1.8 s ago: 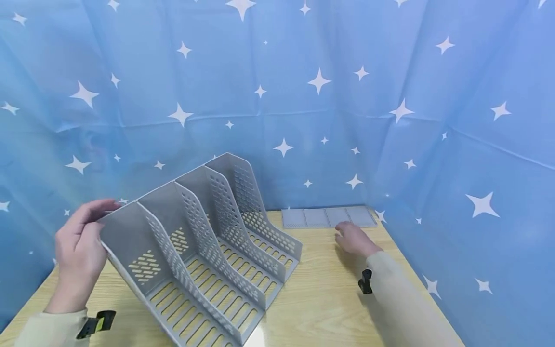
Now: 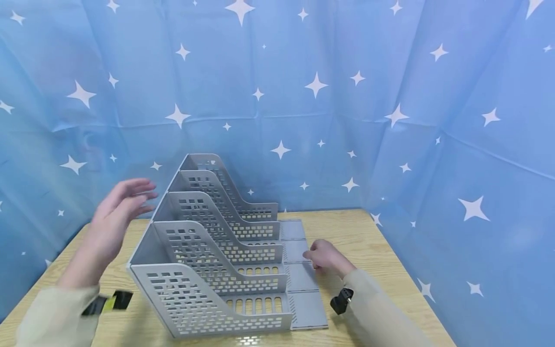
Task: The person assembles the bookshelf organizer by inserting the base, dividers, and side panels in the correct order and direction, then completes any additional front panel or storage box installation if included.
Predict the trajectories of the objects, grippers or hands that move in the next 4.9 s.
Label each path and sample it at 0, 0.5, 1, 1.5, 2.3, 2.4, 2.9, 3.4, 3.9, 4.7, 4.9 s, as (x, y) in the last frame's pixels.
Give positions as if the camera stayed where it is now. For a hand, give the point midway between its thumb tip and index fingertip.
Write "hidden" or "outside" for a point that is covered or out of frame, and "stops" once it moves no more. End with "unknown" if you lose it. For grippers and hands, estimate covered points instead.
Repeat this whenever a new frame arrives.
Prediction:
gray slotted file organizer: (211, 258) (216, 259) (222, 261) stops
long gray front panel: (299, 266) (303, 267) (311, 250) (313, 249) (306, 248) (305, 248) (303, 249) (299, 255) (299, 256) (298, 263) (299, 263)
left hand: (158, 189) (192, 184) (202, 167) stops
right hand: (315, 257) (308, 250) (315, 221) (315, 223) (305, 217) (305, 216) (302, 220) (298, 226) (299, 233) (293, 217) (292, 217)

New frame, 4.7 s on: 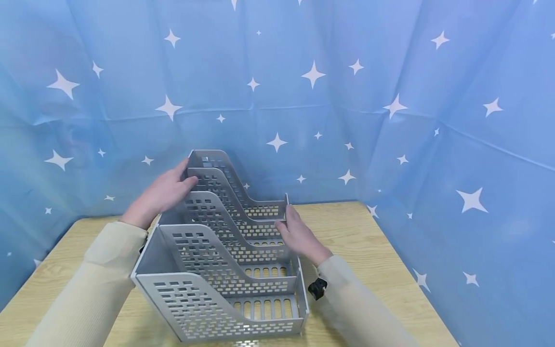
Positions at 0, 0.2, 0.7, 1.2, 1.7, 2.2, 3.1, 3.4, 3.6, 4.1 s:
gray slotted file organizer: (219, 258) (219, 258) (218, 258) (217, 257) (218, 257) (218, 255) (235, 244) (246, 245) (250, 244) hidden
long gray front panel: (296, 258) (296, 258) (296, 260) (295, 261) (294, 262) (294, 262) (296, 279) (297, 298) (293, 304) hidden
right hand: (289, 212) (289, 212) (288, 215) (287, 218) (289, 218) (304, 208) (320, 226) (337, 245) (341, 254) unknown

